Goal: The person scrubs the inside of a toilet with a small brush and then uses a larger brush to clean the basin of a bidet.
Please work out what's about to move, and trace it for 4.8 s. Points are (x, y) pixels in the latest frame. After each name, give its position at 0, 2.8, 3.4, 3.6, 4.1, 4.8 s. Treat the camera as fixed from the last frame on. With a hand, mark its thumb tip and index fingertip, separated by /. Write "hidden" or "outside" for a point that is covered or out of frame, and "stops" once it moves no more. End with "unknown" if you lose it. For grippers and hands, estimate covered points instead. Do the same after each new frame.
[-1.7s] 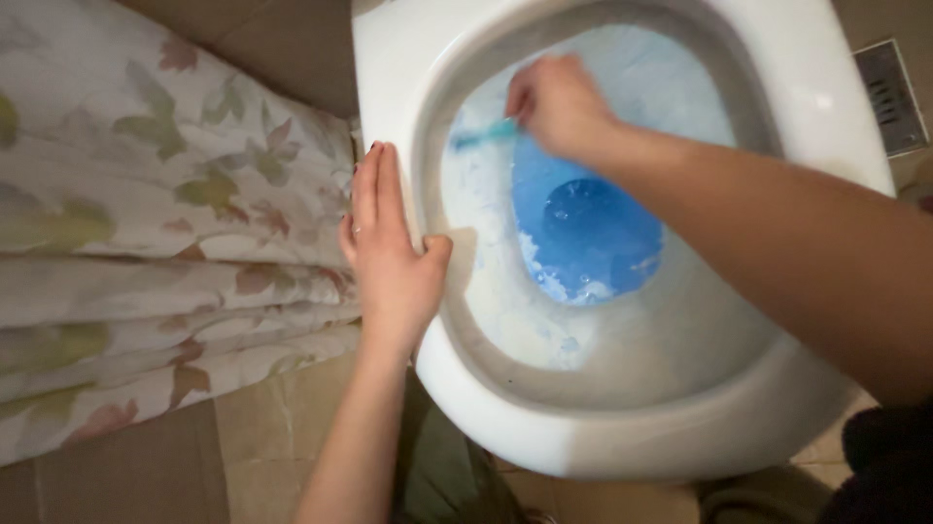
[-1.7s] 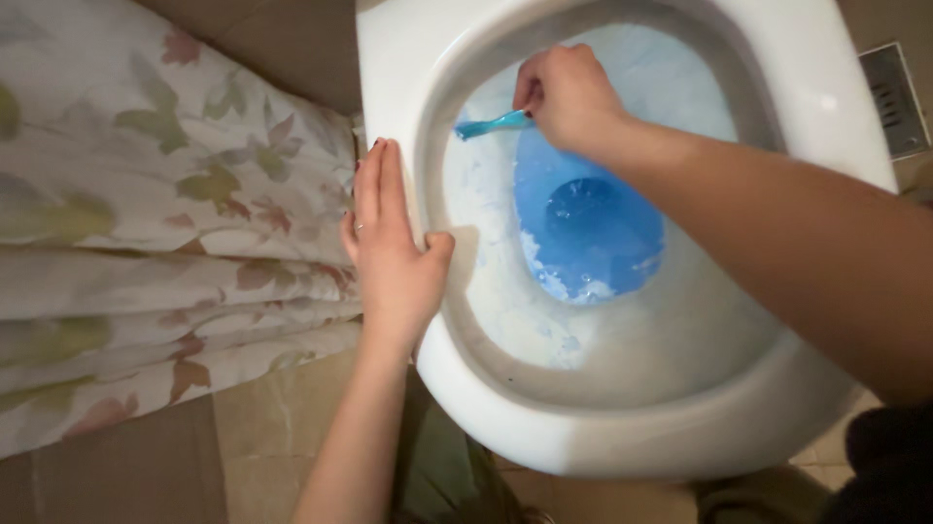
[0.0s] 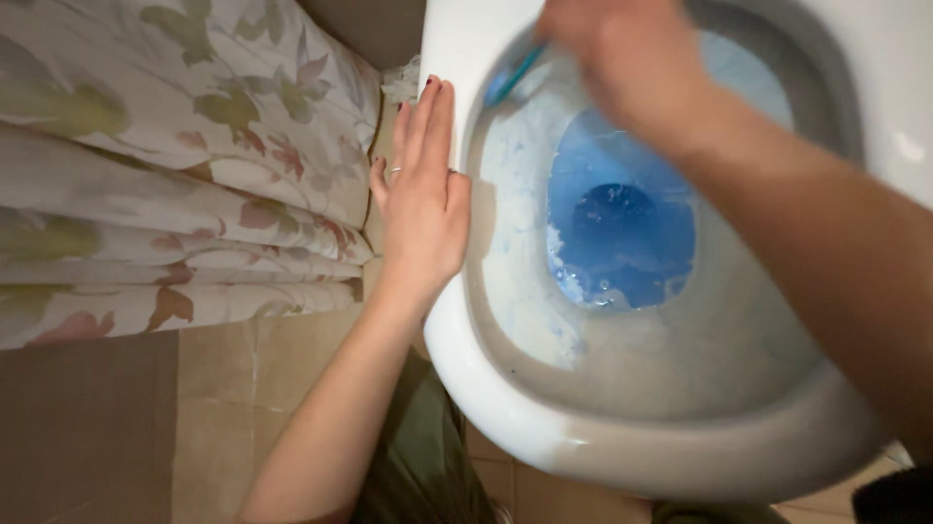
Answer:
teal toothbrush: (528, 63) (574, 40) (616, 61) (678, 80) (767, 181) (809, 218)
left hand: (449, 182)/(443, 87) (431, 165)/(411, 90) (429, 168)/(407, 109) (429, 167)/(411, 120) (530, 295)/(524, 277) (593, 336)/(568, 307)
right hand: (571, 28)/(540, 19) (607, 49)/(583, 44) (658, 65)/(651, 67) (728, 81)/(717, 84) (812, 188)/(818, 190) (834, 222)/(847, 222)

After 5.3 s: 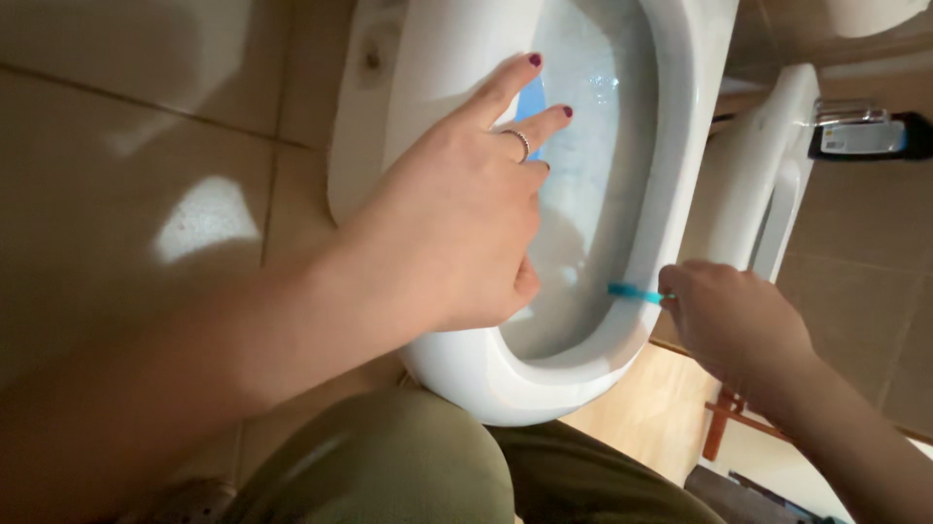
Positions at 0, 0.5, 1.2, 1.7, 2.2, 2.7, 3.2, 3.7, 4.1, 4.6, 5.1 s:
teal toothbrush: (647, 295) (630, 324) (590, 284) (589, 285) (574, 287) (544, 309) (541, 318) (545, 309) (510, 297) (523, 271) (517, 249)
left hand: (526, 253)/(468, 213) (525, 258)/(464, 227) (529, 265)/(466, 238) (521, 256)/(485, 221) (531, 250)/(512, 212) (552, 253)/(555, 220) (555, 267)/(588, 220) (586, 260)/(613, 225) (601, 260)/(648, 209) (601, 290)/(700, 177) (580, 296)/(702, 159)
right hand: (674, 280)/(677, 288) (673, 304)/(676, 313) (611, 249)/(600, 253) (598, 260)/(596, 268) (571, 273)/(563, 281) (556, 292)/(553, 299) (555, 261)/(550, 278) (567, 261)/(547, 276) (544, 259)/(534, 268) (547, 229)/(536, 243) (532, 235)/(524, 244)

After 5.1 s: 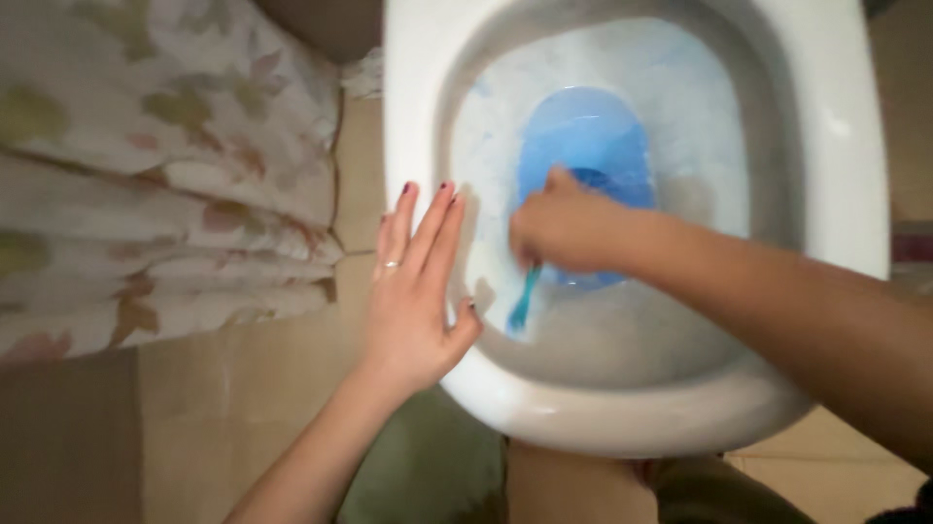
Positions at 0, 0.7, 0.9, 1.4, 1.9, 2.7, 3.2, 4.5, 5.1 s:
teal toothbrush: (528, 288) (500, 311) (483, 289) (477, 276) (480, 283) (545, 283) (569, 280) (617, 238) (662, 219)
left hand: (463, 307)/(457, 201) (456, 304)/(428, 194) (455, 305)/(428, 197) (455, 305)/(431, 195) (458, 307)/(434, 199) (453, 309)/(434, 198) (454, 306)/(434, 197) (415, 311)/(407, 306) (418, 309)/(408, 308)
right hand: (534, 273)/(535, 282) (513, 274)/(507, 286) (507, 263)/(500, 273) (505, 251)/(494, 264) (514, 265)/(495, 274) (555, 252)/(543, 262) (578, 258)/(570, 274) (639, 211)/(630, 234) (657, 187)/(656, 205)

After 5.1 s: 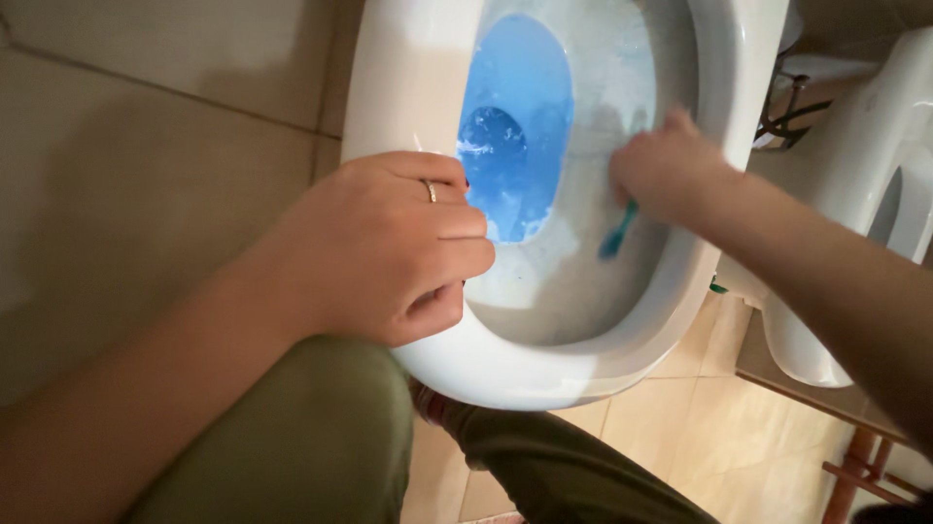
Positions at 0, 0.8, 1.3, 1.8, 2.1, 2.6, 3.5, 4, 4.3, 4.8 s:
teal toothbrush: (625, 221) (631, 197) (585, 243) (620, 197) (630, 165) (634, 164) (614, 164) (640, 88) (593, 243) (550, 102)
left hand: (439, 273)/(431, 271) (452, 286)/(445, 281) (473, 224)/(482, 220) (491, 182)/(482, 180) (497, 174)/(490, 180) (503, 176)/(500, 183) (505, 172)/(503, 175) (508, 163)/(502, 170) (502, 161)/(504, 169) (520, 149)/(525, 160)
right hand: (639, 191)/(624, 205) (647, 164)/(639, 179) (629, 265)/(606, 235) (653, 194)/(640, 189) (651, 187)/(638, 179) (660, 175)/(649, 172) (654, 154)/(637, 145) (679, 101)/(671, 88) (626, 231)/(610, 228) (520, 142)/(510, 119)

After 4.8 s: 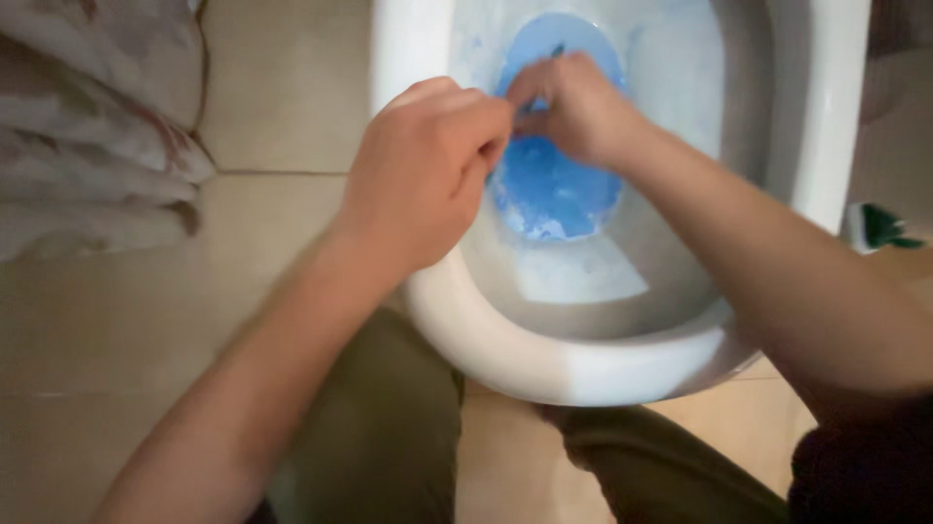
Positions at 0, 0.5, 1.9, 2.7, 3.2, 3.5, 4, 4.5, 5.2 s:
teal toothbrush: (536, 96) (500, 106) (513, 97) (516, 87) (513, 91) (504, 108) (483, 136) (486, 71) (519, 28)
left hand: (474, 147)/(481, 155) (478, 153)/(484, 153) (480, 156)/(488, 155) (480, 154)/(486, 152) (476, 149)/(482, 147) (476, 144)/(483, 144) (483, 145)/(490, 144) (484, 146)/(489, 144) (493, 168)/(503, 164)
right hand: (521, 140)/(503, 124) (516, 91)/(504, 93) (537, 68)/(521, 70) (530, 73)/(516, 79) (529, 75)/(513, 78) (531, 68)/(515, 69) (511, 90)/(498, 79) (507, 69)/(501, 57) (528, 14)/(526, 15)

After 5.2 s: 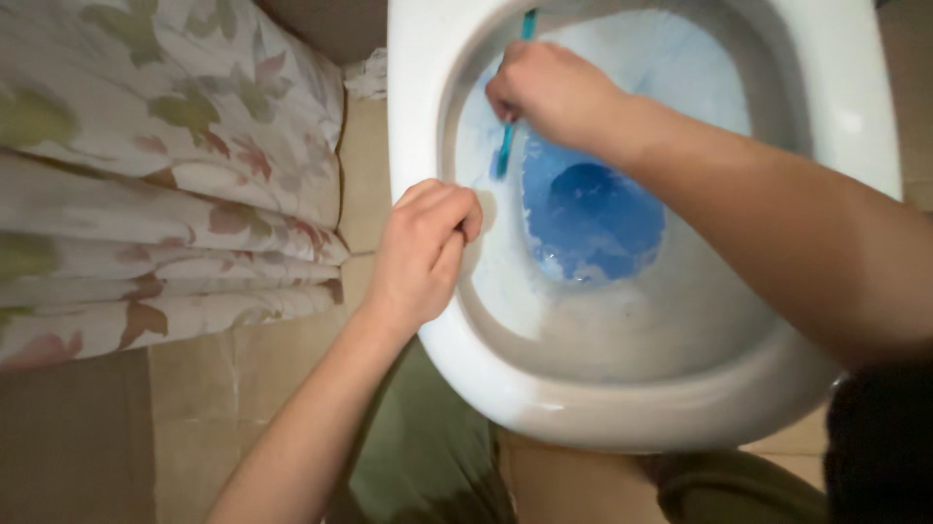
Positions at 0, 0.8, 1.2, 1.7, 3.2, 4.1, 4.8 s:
teal toothbrush: (512, 119) (530, 84) (520, 115) (504, 167) (499, 225) (514, 244) (529, 224)
left hand: (455, 232)/(460, 228) (458, 228)/(462, 224) (460, 225)/(463, 220) (448, 225)/(451, 226) (457, 200)/(400, 130) stops
right hand: (517, 108)/(514, 109) (546, 90)/(546, 83) (552, 90)/(543, 85) (527, 138)/(515, 134) (513, 213)/(503, 225) (531, 201)/(519, 208) (545, 197)/(537, 198)

